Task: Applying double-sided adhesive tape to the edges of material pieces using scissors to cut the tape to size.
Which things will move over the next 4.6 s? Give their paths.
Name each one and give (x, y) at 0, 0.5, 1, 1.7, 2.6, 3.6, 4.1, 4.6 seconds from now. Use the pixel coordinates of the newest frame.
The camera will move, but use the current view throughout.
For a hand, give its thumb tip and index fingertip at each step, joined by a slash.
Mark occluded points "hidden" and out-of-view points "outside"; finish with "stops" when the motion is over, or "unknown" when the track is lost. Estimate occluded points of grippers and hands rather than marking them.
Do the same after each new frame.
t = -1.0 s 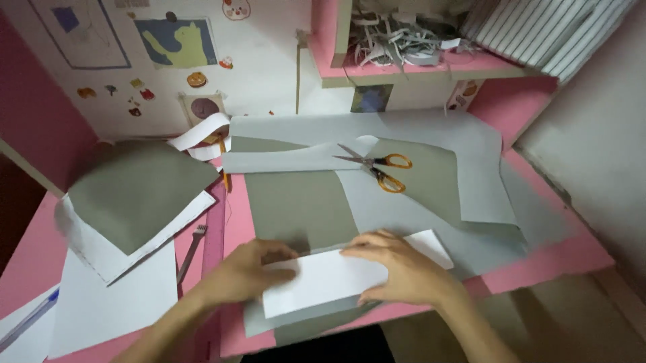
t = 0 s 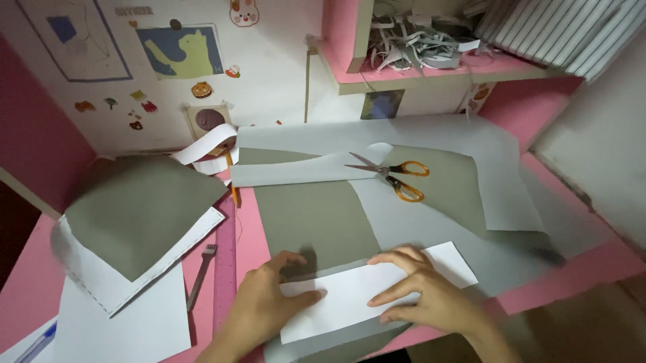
white rectangular paper strip: (378, 292) (378, 292) (378, 291) (372, 290) (373, 289) (376, 292) (378, 297) (384, 306)
left hand: (322, 294)/(305, 267) (321, 295)/(307, 266) (322, 296)/(306, 267) (315, 294)/(300, 266) (313, 299)/(300, 262) (361, 266)/(347, 235) (349, 323)/(355, 285) (338, 326)/(342, 277)
right hand: (378, 321)/(368, 310) (378, 319)/(366, 308) (377, 320)/(366, 309) (374, 320)/(359, 298) outside/(311, 293) (396, 283)/(421, 244) (397, 284)/(418, 247) (353, 357)/(347, 294)

